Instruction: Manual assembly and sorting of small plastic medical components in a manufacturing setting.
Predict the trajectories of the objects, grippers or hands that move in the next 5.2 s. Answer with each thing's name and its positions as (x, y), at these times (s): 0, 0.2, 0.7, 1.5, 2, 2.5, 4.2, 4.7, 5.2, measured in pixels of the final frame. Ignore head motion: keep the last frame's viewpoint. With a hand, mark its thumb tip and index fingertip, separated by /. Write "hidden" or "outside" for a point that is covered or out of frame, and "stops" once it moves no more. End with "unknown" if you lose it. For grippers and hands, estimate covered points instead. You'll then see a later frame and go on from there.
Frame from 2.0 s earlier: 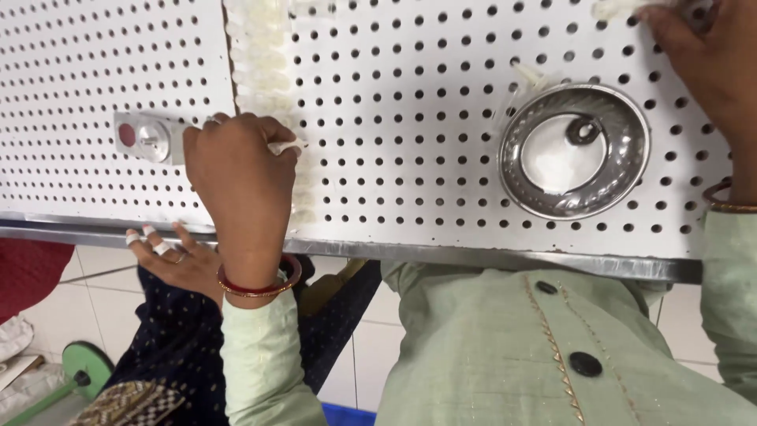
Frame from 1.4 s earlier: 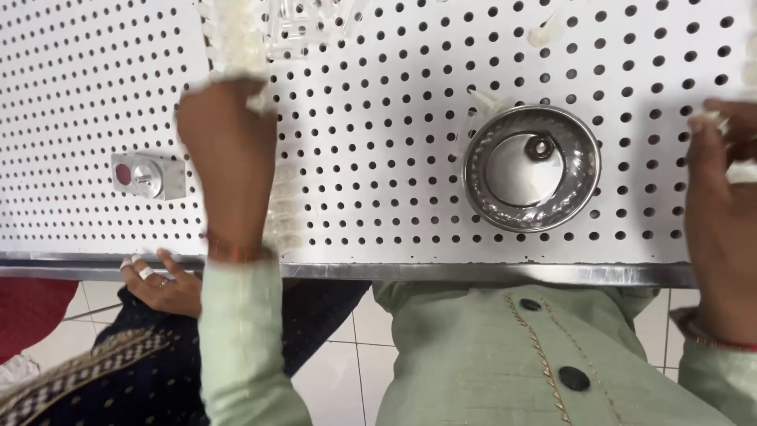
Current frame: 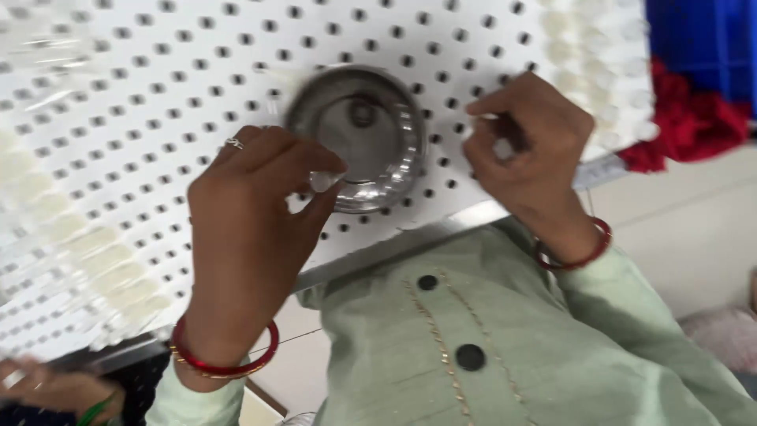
clear plastic tube: (324, 180) (350, 156) (344, 181) (90, 251) hidden hidden hidden hidden hidden
white plastic spike cap: (483, 116) (498, 125) (394, 178) (117, 236) hidden hidden hidden hidden hidden
clear plastic tube: hidden hidden hidden hidden hidden (74, 138) (79, 187) (67, 209) hidden
white plastic spike cap: hidden hidden hidden outside (484, 68) (457, 88) (108, 155) (92, 197) hidden
left hand: (335, 187)/(336, 165) (356, 160)/(357, 143) (356, 189)/(347, 171) (127, 235)/(102, 234) (51, 231)/outside (106, 139)/(80, 122) (143, 173)/(104, 168) (96, 210)/(69, 197) (30, 101)/(11, 95)
right hand: (486, 119)/(480, 114) (489, 130)/(486, 124) (412, 178)/(405, 170) (420, 16)/outside (492, 71)/(496, 70) (451, 94)/(473, 93) unknown

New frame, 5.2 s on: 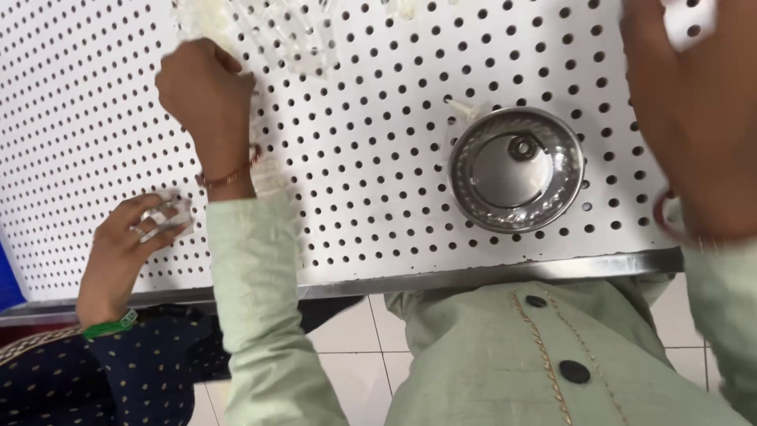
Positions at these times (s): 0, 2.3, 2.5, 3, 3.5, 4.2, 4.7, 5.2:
clear plastic tube: hidden hidden hidden (319, 101) (520, 172) (491, 197) (303, 113) (237, 128)
white plastic spike cap: hidden hidden (641, 41) (623, 175) (671, 158) (563, 207) (330, 96) (258, 128)
left hand: (238, 77)/(230, 70) (282, 130)/(276, 111) (290, 51)/(277, 50) (337, 119)/(344, 86) (516, 180)/(529, 160) (492, 212)/(496, 183) (344, 110)/(333, 101) (255, 127)/(238, 114)
right hand: (650, 52)/(682, 38) (635, 20)/(630, 18) (624, 66)/(634, 41) (614, 170)/(639, 170) (658, 156)/(670, 160) (571, 212)/(589, 206) unknown

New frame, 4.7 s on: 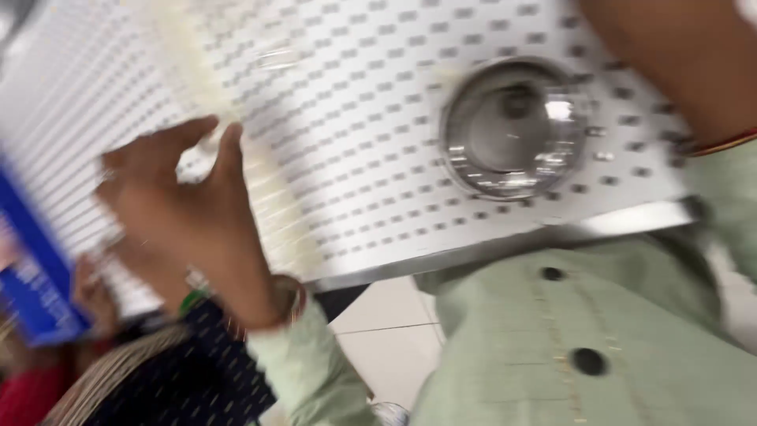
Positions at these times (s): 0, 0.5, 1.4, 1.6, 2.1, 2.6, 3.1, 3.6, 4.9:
clear plastic tube: (203, 151) (189, 175) hidden hidden hidden hidden hidden hidden hidden
white plastic spike cap: (225, 125) (208, 168) hidden hidden hidden hidden hidden hidden hidden
clear plastic tube: hidden hidden (235, 94) (426, 155) (424, 118) (400, 154) (149, 169) hidden hidden
white plastic spike cap: hidden hidden (581, 46) (573, 39) (512, 98) (439, 143) (164, 156) hidden hidden
white plastic spike cap: hidden hidden hidden hidden hidden hidden hidden outside (525, 140)
left hand: (248, 132)/(227, 130) (205, 168)/(185, 162) (267, 97)/(251, 84) (434, 159)/(441, 144) (428, 124)/(424, 98) (407, 162)/(387, 147) (181, 154)/(153, 154) (222, 157)/(200, 152) (454, 150)/(448, 120)

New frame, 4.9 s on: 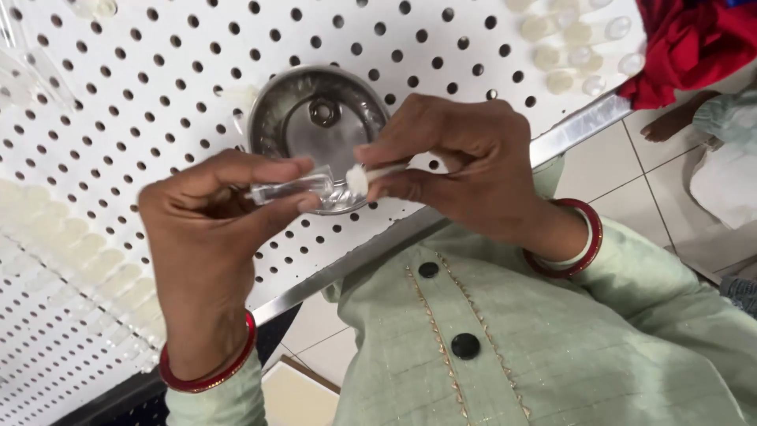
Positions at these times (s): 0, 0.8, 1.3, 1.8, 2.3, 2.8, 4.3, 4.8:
clear plastic tube: (291, 187) outside hidden hidden hidden hidden hidden hidden
white plastic spike cap: (367, 178) outside hidden hidden hidden hidden hidden hidden
clear plastic tube: hidden hidden hidden (18, 84) (297, 199) (313, 143) (213, 240) hidden
white plastic spike cap: hidden hidden hidden hidden (365, 32) hidden (240, 221) hidden
left hand: (306, 191)/(291, 163) (1, 198)/outside (7, 209)/outside (75, 113)/(45, 100) (322, 200)/(312, 172) (312, 161)/(309, 132) (236, 245)/(208, 235) unknown

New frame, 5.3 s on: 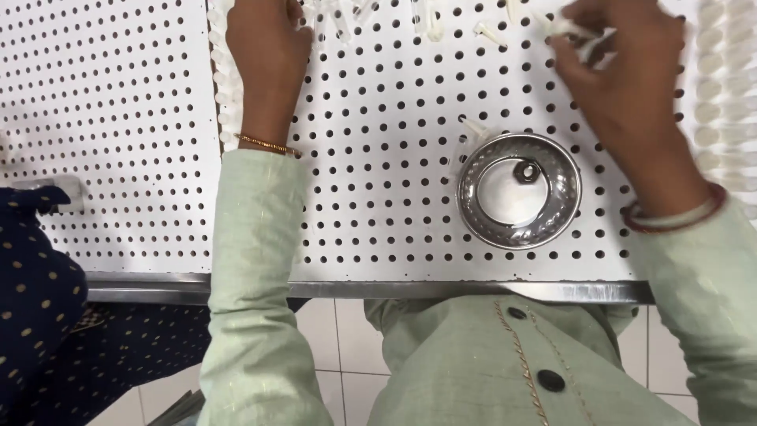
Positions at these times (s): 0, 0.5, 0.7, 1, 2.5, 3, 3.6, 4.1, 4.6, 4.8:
clear plastic tube: hidden (510, 188) (543, 191) (558, 159) (267, 29) hidden hidden hidden hidden hidden
white plastic spike cap: (568, 28) (649, 126) (660, 127) (652, 160) (284, 29) hidden hidden hidden hidden hidden
clear plastic tube: hidden hidden hidden hidden hidden hidden (412, 131) (552, 189) (511, 199) (473, 160)
white plastic spike cap: hidden hidden hidden hidden hidden hidden (640, 128) (664, 170) (560, 207) (518, 156)
left hand: (299, 31)/(290, 18) (503, 187)/(522, 172) (525, 196)/(541, 191) (555, 175)/(576, 154) (282, 44)/(274, 28) (266, 25)/(257, 17) (410, 136)/(420, 112) (549, 198)/(571, 183) (517, 216)/(522, 187) (481, 163)/(480, 137)
right hand: (563, 54)/(574, 36) (647, 125)/(659, 128) (660, 128)/(671, 140) (652, 175)/(668, 173) unknown

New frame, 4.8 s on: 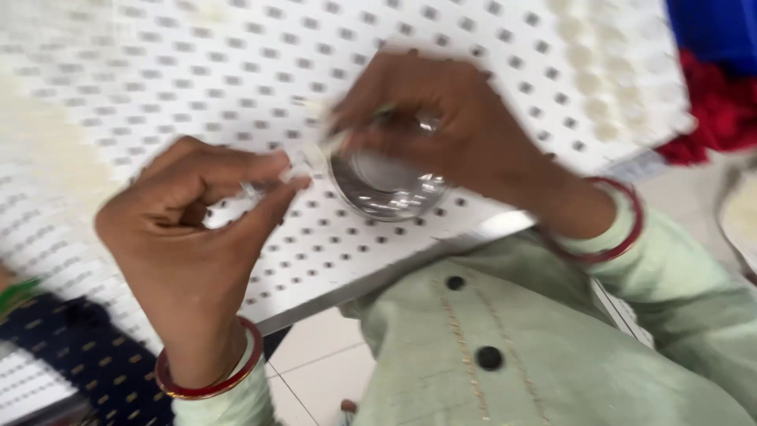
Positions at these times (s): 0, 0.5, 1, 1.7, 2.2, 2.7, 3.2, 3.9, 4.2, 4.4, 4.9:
clear plastic tube: hidden hidden hidden (167, 110) (410, 126) (360, 180) (35, 62) hidden hidden hidden hidden
white plastic spike cap: hidden hidden hidden hidden (498, 69) (423, 161) (63, 56) hidden hidden hidden hidden
clear plastic tube: hidden hidden hidden hidden hidden hidden hidden hidden (33, 34) (218, 109) (449, 142)
left hand: (289, 176)/(263, 155) (44, 102)/(29, 88) unknown
right hand: (365, 134)/(373, 122) outside (479, 22)/(457, 14) (477, 58)/(474, 41) (495, 89)/(508, 80) (444, 171)/(433, 145) outside outside outside outside outside

